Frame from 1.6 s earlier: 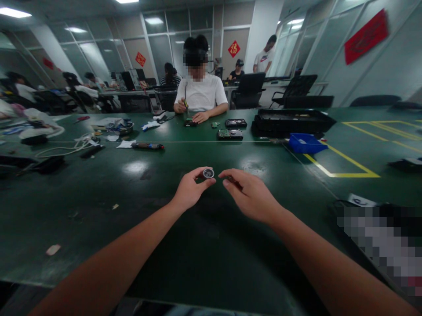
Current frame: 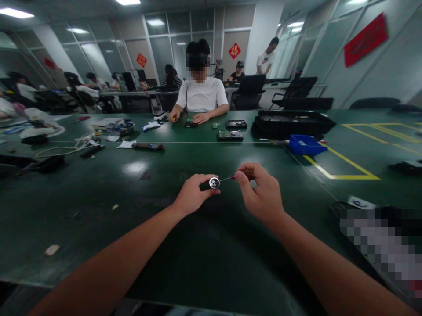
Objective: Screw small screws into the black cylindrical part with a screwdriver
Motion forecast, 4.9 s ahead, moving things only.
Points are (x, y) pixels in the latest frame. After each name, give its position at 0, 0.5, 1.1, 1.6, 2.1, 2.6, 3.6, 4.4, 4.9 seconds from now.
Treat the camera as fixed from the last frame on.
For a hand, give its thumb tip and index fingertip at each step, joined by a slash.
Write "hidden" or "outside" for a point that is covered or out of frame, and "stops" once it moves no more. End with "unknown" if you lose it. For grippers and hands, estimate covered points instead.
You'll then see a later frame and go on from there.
right hand: (239, 172)/(237, 172) (228, 178)/(237, 181) (236, 175)/(232, 176) (250, 162)/(243, 167) (232, 174)/(235, 177) (234, 179)/(230, 175) (248, 163)/(243, 169) (231, 174)/(235, 180) (236, 174)/(232, 172)

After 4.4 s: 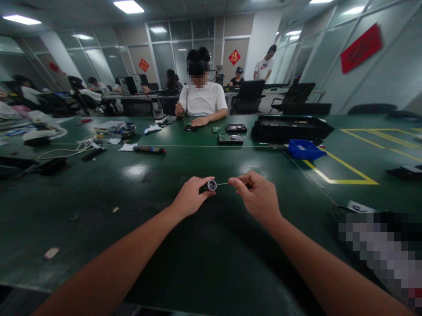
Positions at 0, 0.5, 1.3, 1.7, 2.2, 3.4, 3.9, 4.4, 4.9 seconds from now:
right hand: (231, 178)/(235, 184) (237, 179)/(233, 176) (242, 170)/(238, 175) (242, 171)/(237, 173) (234, 181)/(231, 181) unknown

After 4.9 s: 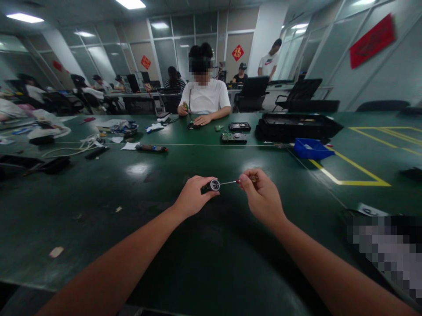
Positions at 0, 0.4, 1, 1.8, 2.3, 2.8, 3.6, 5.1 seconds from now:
right hand: (241, 176)/(241, 179) (233, 176)/(234, 177) (233, 174)/(233, 175) (239, 169)/(235, 172) (246, 169)/(241, 166) (251, 164)/(244, 171) (238, 179)/(238, 180) (243, 178)/(243, 181)

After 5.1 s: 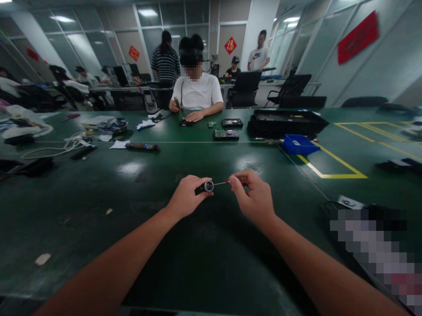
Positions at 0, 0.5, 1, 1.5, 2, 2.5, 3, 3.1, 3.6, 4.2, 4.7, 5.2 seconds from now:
right hand: (231, 179)/(231, 181) (237, 176)/(232, 176) (238, 171)/(233, 173) (239, 170)/(235, 172) (228, 179)/(232, 185) (239, 174)/(235, 175) (242, 169)/(238, 172) (239, 171)/(235, 174) (231, 177)/(232, 181) (231, 182)/(228, 179) (242, 169)/(236, 175) (239, 172)/(234, 175)

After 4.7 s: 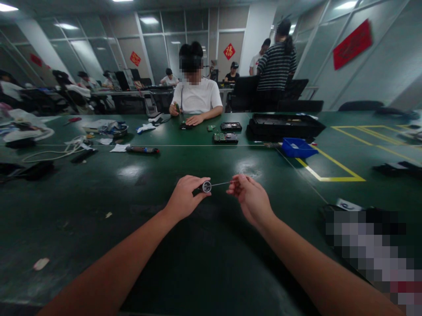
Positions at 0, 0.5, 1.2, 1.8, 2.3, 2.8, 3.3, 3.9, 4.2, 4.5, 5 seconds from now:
black cylindrical part with silver rim: (203, 187) (203, 187) (202, 188) (202, 190) (203, 189) (201, 188) (203, 189) (207, 195) (208, 197) (206, 192) (202, 187)
small red-handled screwdriver: (231, 182) (230, 181) (226, 185) (227, 183) (233, 180) (237, 184) (233, 189) (229, 195) (228, 189) (234, 181) (229, 186)
small round metal insert: (207, 186) (207, 187) (206, 188) (206, 188) (222, 203) (222, 203) (225, 203) (212, 194) (211, 193) (210, 191) (204, 187)
left hand: (210, 193)/(211, 180) (210, 193)/(210, 181) (209, 194)/(209, 182) (209, 195)/(210, 182) (209, 194)/(210, 182) (207, 193)/(207, 181) (209, 194)/(209, 182) (216, 201)/(218, 190) (217, 204)/(220, 191) (214, 199)/(215, 186) (208, 193)/(208, 180)
right hand: (240, 173)/(234, 178) (236, 175)/(232, 178) (229, 180)/(227, 183) (234, 177)/(230, 178) (240, 173)/(236, 175) (233, 185)/(229, 185) (225, 202)/(222, 202) (216, 195)/(211, 196) (216, 194)/(218, 189) (230, 178)/(225, 178) (235, 178)/(230, 176)

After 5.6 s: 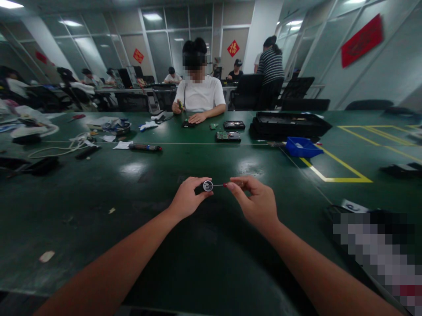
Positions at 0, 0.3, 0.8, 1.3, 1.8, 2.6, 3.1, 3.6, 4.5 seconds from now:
small red-handled screwdriver: (228, 184) (229, 187) (228, 186) (237, 179) (227, 184) (230, 183) (235, 180) (229, 184) (229, 189)
right hand: (229, 184)/(229, 182) (227, 186)/(230, 188) (232, 184)/(228, 180) (246, 170)/(240, 174) (230, 183)/(229, 182) (235, 180)/(231, 179) (243, 175)/(237, 176) (235, 180)/(232, 180) (232, 186)/(227, 183)

